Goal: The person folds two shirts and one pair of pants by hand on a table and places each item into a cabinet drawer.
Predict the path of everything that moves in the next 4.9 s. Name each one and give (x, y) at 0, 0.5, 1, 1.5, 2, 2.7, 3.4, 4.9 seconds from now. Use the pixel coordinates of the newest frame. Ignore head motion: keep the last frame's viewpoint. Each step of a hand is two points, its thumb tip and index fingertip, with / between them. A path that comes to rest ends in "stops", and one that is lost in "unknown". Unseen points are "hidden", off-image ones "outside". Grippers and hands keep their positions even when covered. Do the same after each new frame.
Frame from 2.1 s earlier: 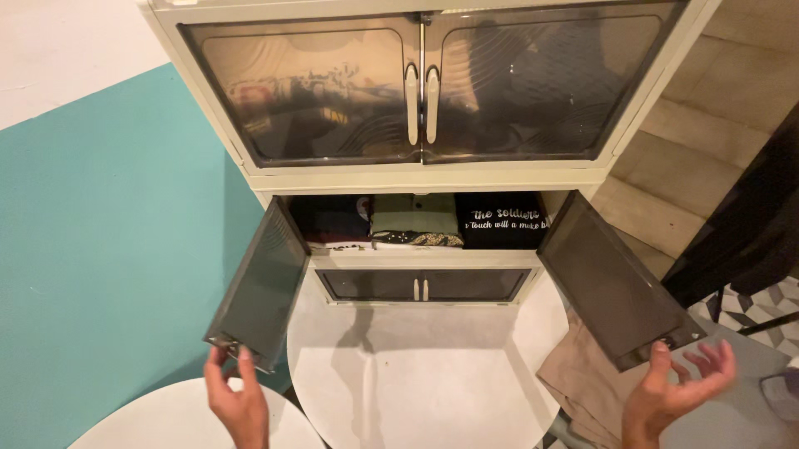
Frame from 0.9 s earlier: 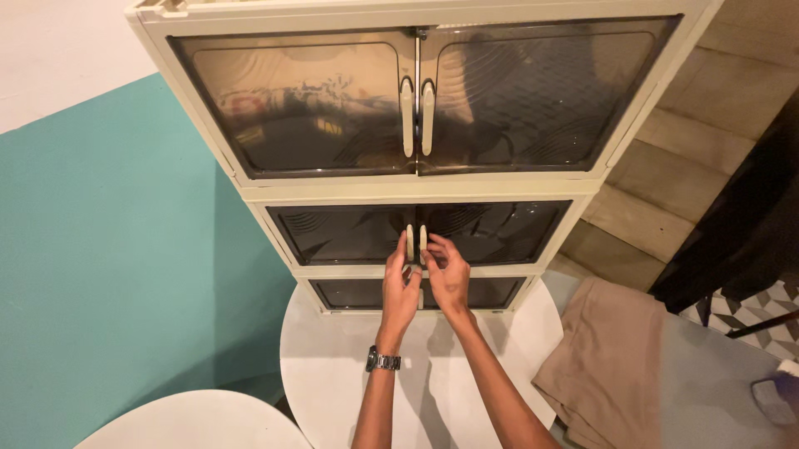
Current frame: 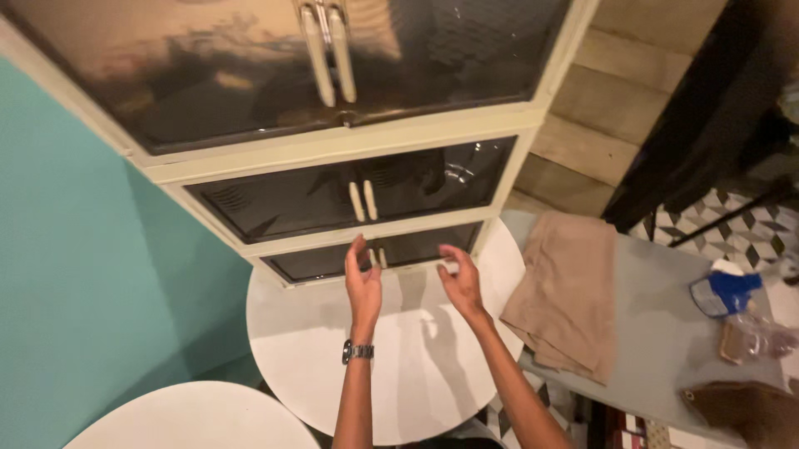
beige pants: (566, 293) (566, 293) (567, 284) (581, 274) (529, 281) (474, 359) (255, 445) outside
left hand: (375, 268)/(360, 238) (509, 338)/(512, 318) (574, 353)/(573, 345) (562, 326)/(544, 310) (461, 340)/(447, 332) (376, 395)/(369, 368) outside outside
right hand: (439, 267)/(442, 247) (579, 331)/(606, 315) (588, 333)/(594, 324) (589, 313)/(587, 312) (580, 344)/(568, 322) (455, 320)/(438, 306) (171, 383)/(165, 347) outside

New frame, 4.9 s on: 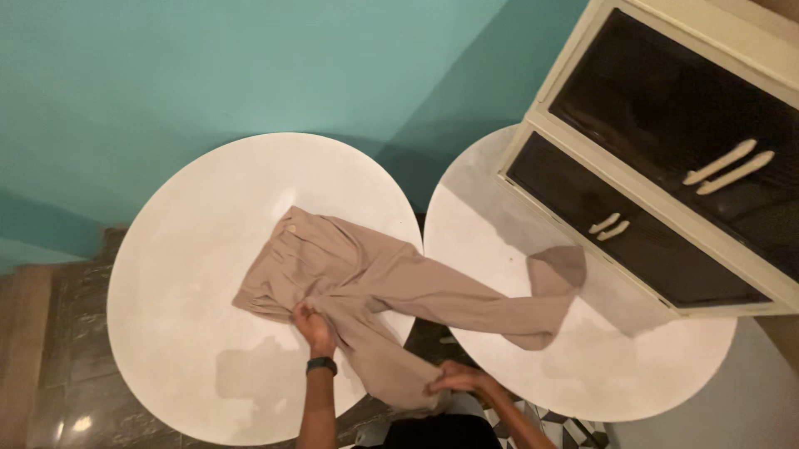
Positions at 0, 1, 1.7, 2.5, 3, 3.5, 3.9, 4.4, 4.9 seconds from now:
beige pants: (381, 293) (395, 303) (410, 315) (422, 320) (401, 325) (400, 318) (419, 278) (426, 323) (426, 327)
left hand: (307, 298)/(308, 293) (310, 314)/(301, 292) (269, 317)/(245, 293) (230, 320)/(227, 307) (244, 295)/(237, 284) (229, 270)/(226, 277) (232, 282)/(227, 294) (237, 288)/(217, 274) (249, 283)/(244, 286)
right hand: (427, 390)/(424, 388) (552, 327)/(561, 311) (615, 328)/(633, 321) (691, 359)/(677, 349) (599, 287)/(597, 263) (614, 282)/(608, 278) (663, 291)/(664, 290) (654, 295)/(656, 308) (643, 305)/(637, 309)

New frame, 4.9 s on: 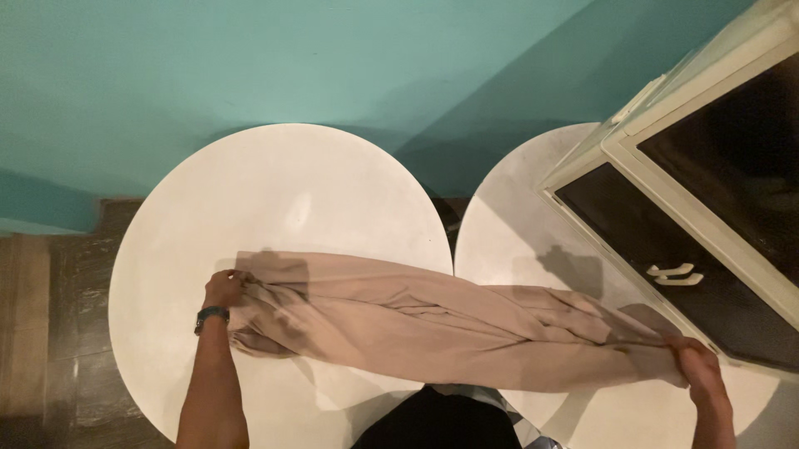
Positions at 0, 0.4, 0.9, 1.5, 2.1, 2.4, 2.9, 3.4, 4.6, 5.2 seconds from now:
beige pants: (437, 331) (439, 320) (448, 255) (430, 292) (412, 297) (422, 299) (425, 298) (416, 292) (413, 301) (435, 298)
left hand: (249, 266)/(243, 267) (236, 260)/(230, 260) (150, 160)/(144, 157) (220, 286)/(219, 297) (201, 318)/(194, 328) (175, 306)/(175, 312) (190, 321)/(192, 318) (202, 309)/(198, 318) (186, 315)/(195, 314) (209, 296)/(201, 297)
right hand: (671, 331)/(660, 332) (690, 338)/(679, 342) (792, 336)/(775, 336) (660, 350)/(646, 357) (644, 350)/(638, 343) (720, 310)/(723, 307) (680, 324)/(673, 312) (599, 301)/(605, 287) (672, 327)/(673, 328) (685, 348)/(674, 338)

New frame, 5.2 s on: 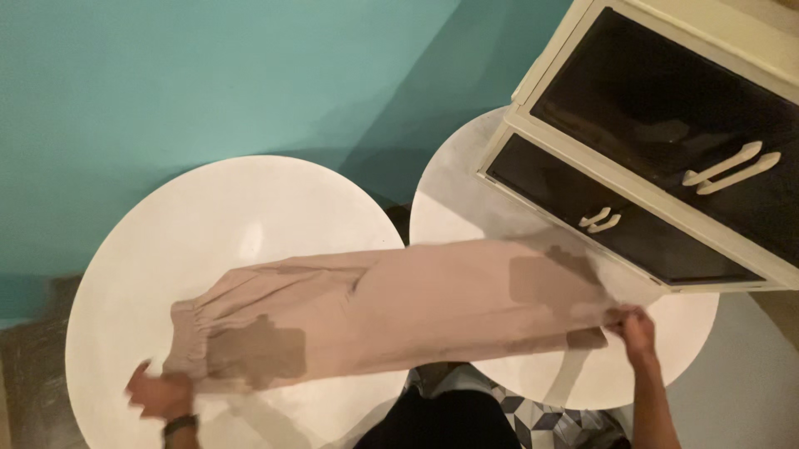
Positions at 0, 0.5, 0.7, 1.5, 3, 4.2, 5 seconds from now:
beige pants: (393, 309) (388, 316) (394, 307) (396, 314) (367, 318) (360, 344) (331, 333)
left hand: (157, 357)/(149, 361) (310, 268)/(318, 269) (307, 260)/(308, 258) (308, 272)/(303, 280) (243, 283)/(245, 267) (160, 395)/(154, 408) (235, 395)/(214, 395)
right hand: (626, 307)/(616, 300) (590, 308)/(592, 311) (613, 315)/(613, 315) (600, 288)/(607, 273) (508, 267)/(512, 259) (229, 301)/(224, 276) (284, 273)/(290, 251)

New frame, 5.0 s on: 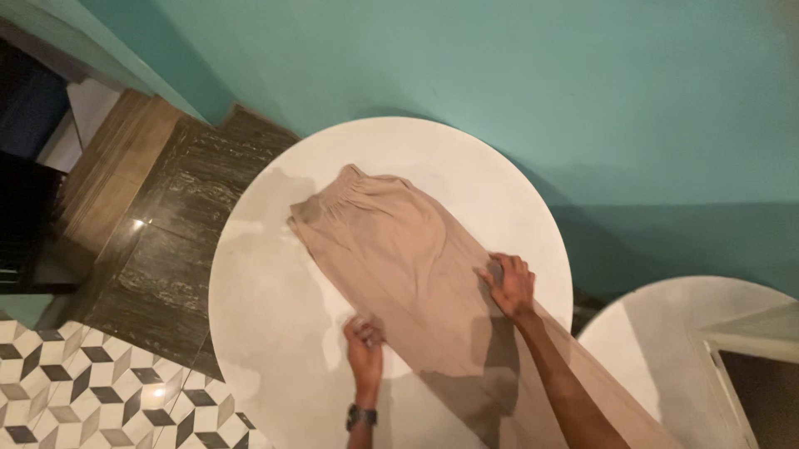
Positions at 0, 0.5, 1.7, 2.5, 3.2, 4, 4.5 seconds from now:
beige pants: (481, 349) (487, 350) (515, 353) (525, 355) (515, 340) (496, 339) (492, 350)
left hand: (376, 329)/(360, 315) (465, 414)/(466, 414) outside outside (427, 269)/(429, 245) (413, 210)/(415, 207) (375, 239)/(381, 224)
right hand: (480, 272)/(494, 256) (591, 374)/(597, 373) outside outside outside outside outside

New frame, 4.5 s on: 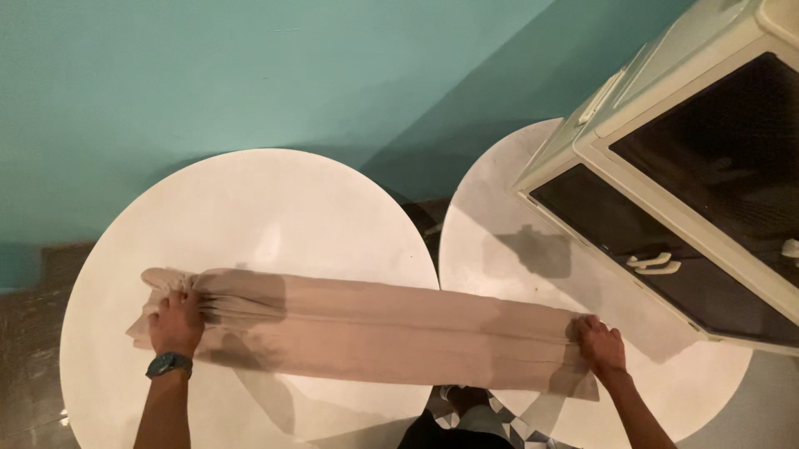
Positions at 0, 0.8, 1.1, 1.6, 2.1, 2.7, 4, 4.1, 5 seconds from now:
beige pants: (368, 332) (372, 337) (369, 340) (368, 334) (373, 327) (347, 328) (306, 337) (304, 338) (307, 329)
left hand: (195, 311)/(192, 291) (189, 325)/(167, 308) (212, 344)/(176, 319) (423, 340)/(430, 315) (608, 377)/(583, 331) (459, 331)/(446, 313) (289, 334)/(286, 309) (278, 341)/(278, 311) (387, 385)/(386, 371)
right hand: (582, 331)/(574, 319) (597, 359)/(592, 336) (597, 371)/(589, 348) (583, 346)/(591, 317) (574, 334)/(572, 312) (563, 330)/(544, 319) (444, 328)/(460, 302) (439, 323)/(451, 293) (451, 327)/(418, 328)

